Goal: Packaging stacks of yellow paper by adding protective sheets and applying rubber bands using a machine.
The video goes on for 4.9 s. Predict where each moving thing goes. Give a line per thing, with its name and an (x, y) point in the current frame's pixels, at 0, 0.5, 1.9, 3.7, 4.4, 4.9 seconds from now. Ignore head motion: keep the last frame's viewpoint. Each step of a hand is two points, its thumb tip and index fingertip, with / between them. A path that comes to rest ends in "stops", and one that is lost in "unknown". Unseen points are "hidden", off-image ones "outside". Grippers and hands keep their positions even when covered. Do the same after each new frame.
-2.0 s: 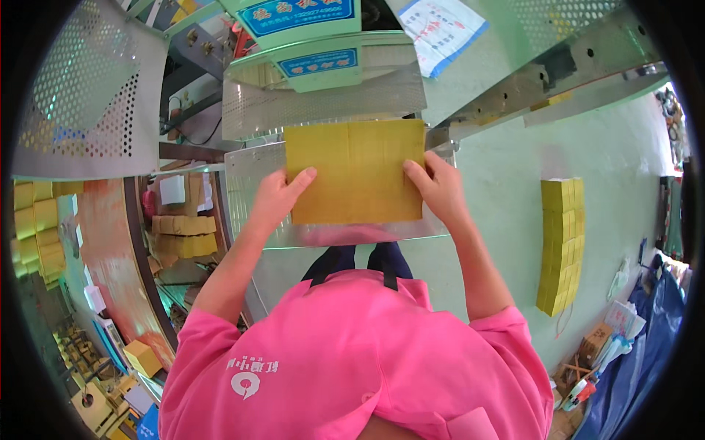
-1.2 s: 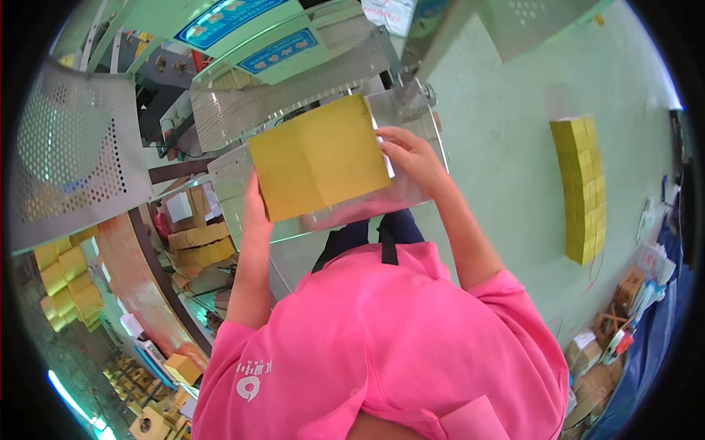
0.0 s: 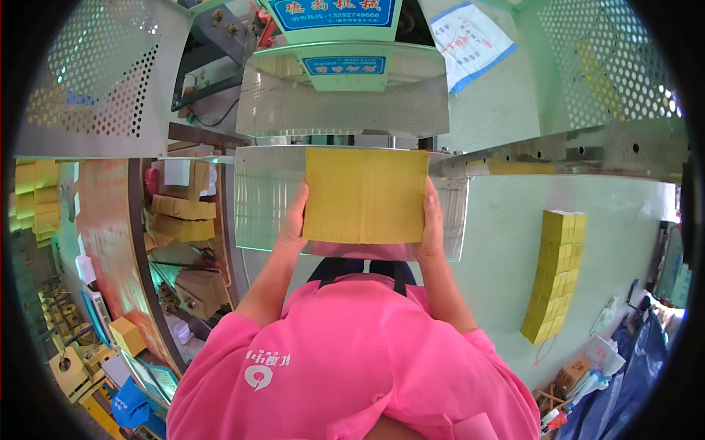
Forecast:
yellow paper stack: (365, 196) (375, 135) (395, 140) (351, 220) (504, 328) (570, 289)
left hand: (304, 185)/(319, 171) (323, 126)/(336, 113) (344, 125)/(359, 125) (312, 193)/(325, 193) (513, 297)/(507, 296) (585, 263)/(578, 264)
right hand: (431, 194)/(421, 173) (436, 139)/(425, 123) (442, 144)/(429, 129) (404, 219)/(401, 208) (508, 344)/(509, 334) (565, 305)/(561, 296)

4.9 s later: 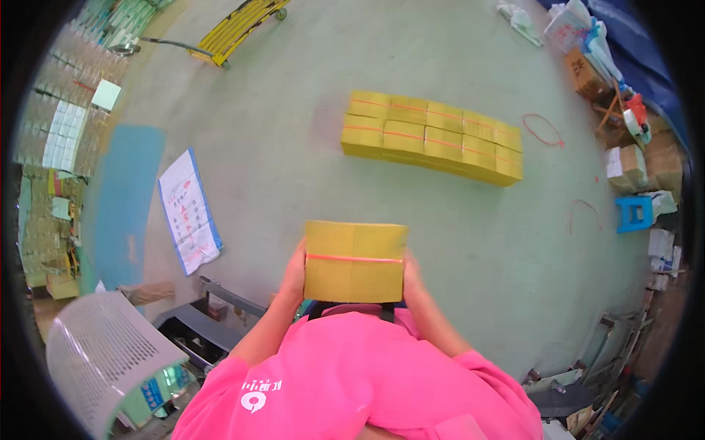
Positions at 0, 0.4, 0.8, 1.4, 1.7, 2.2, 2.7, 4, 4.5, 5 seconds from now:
yellow paper stack: (354, 262) (370, 155) (369, 112) (369, 106) (370, 105) (371, 108) (368, 105) hidden hidden hidden
left hand: (309, 242)/(323, 237) (330, 133)/(346, 143) (342, 98)/(352, 107) (348, 92)/(356, 103) (350, 93)/(357, 103) (348, 96)/(357, 108) (311, 126)/(307, 132) (451, 395)/(450, 388) (419, 423)/(420, 416) outside
right hand: (401, 244)/(387, 245) (405, 151)/(395, 156) (396, 110)/(389, 116) (393, 107)/(389, 111) (395, 107)/(389, 112) (396, 110)/(392, 115) (376, 136)/(379, 138) (369, 347)/(371, 344) (325, 420)/(327, 415) outside

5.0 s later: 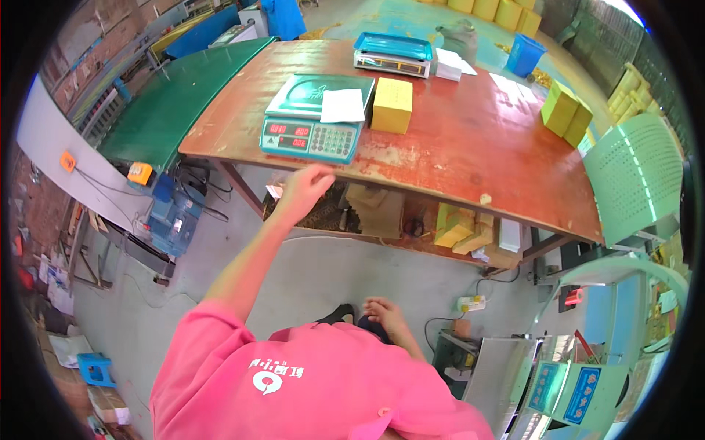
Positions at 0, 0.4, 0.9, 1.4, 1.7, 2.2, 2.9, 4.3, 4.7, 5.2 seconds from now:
left hand: (331, 182)/(330, 180) (351, 130)/(351, 109) (341, 117)/(344, 112) (345, 97)/(342, 104) (345, 98)/(342, 104) (346, 100)/(342, 105) (347, 99)/(343, 104) (345, 101)/(344, 102) (347, 97)/(344, 101) (343, 102)/(343, 105)
right hand: (372, 304)/(367, 301) (394, 212)/(385, 211) (365, 110)/(355, 110) (352, 103)/(347, 100) (353, 102)/(348, 100) (354, 103)/(352, 106) stops

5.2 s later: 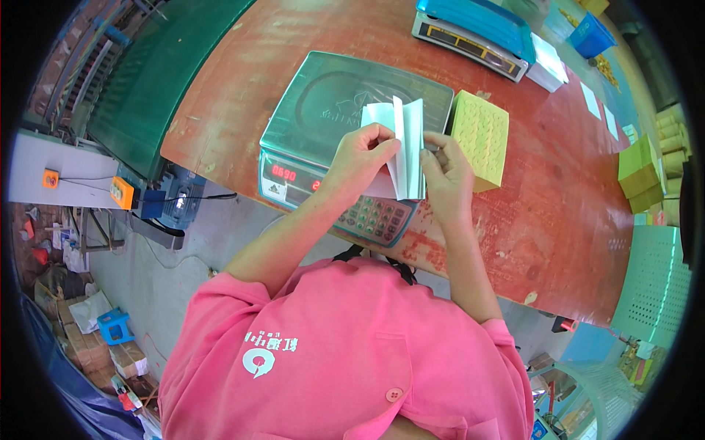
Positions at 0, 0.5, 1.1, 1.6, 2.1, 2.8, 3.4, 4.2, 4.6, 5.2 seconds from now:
yellow paper stack: (637, 167) (637, 167) (637, 167) (637, 167) (637, 167) (637, 167) (626, 165) (573, 290) (537, 258) (527, 249)
white paper sheet: (397, 147) (385, 145) (542, 196) (662, 184) (649, 145) (643, 139) (635, 147) (587, 281) (530, 230) (508, 231)
white paper sheet: (414, 148) (414, 150) (568, 217) (610, 221) (606, 229) (608, 231) (615, 202) (526, 338) (550, 319) (553, 280)
left hand: (398, 143)/(397, 144) (382, 146)/(387, 138) (524, 177)/(535, 170) (666, 168)/(662, 167) (648, 133)/(648, 133) (647, 127)/(644, 121) (642, 146)/(637, 140) (607, 277)/(612, 268) (563, 217)/(566, 215) (528, 208)/(533, 209)
right hand: (422, 151)/(419, 147) (414, 150)/(421, 151) (577, 231)/(572, 234) (613, 233)/(612, 237) (610, 236)/(609, 235) (612, 236)/(613, 234) (620, 208)/(621, 205) (527, 332)/(528, 323) (555, 332)/(559, 320) (556, 285)/(553, 276)

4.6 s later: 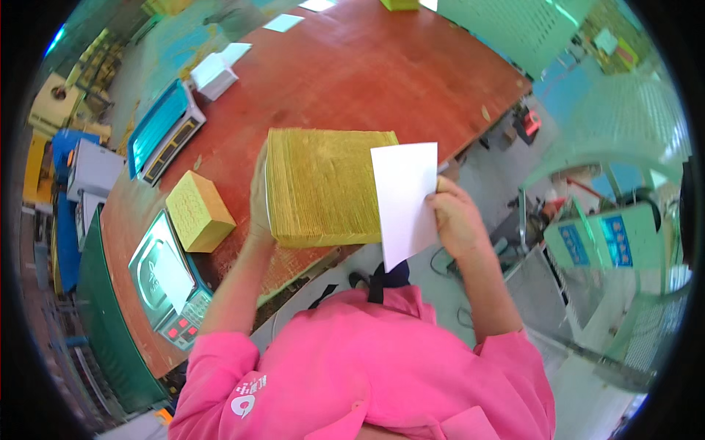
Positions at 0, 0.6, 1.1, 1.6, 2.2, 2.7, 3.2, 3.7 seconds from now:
yellow paper stack: (328, 187) (332, 181) (331, 183) (338, 180) (332, 179) (400, 198) (537, 328) (547, 335)
white paper sheet: (267, 198) (268, 215) hidden hidden hidden hidden hidden hidden
white paper sheet: (405, 201) (396, 162) (392, 169) (412, 168) (405, 173) hidden hidden hidden
left hand: (272, 154)/(290, 140) (262, 183)/(284, 169) (255, 195)/(276, 181) (264, 199)/(279, 188) (264, 193)/(283, 191) (339, 172)/(359, 171) (536, 296)/(532, 297) (553, 311)/(541, 305)
right hand: (432, 199)/(419, 187) (404, 160)/(393, 159) (394, 167)/(383, 149) (394, 146)/(383, 145) (388, 142)/(375, 142) (464, 198)/(454, 183) (555, 345)/(555, 334) (559, 355)/(556, 346)

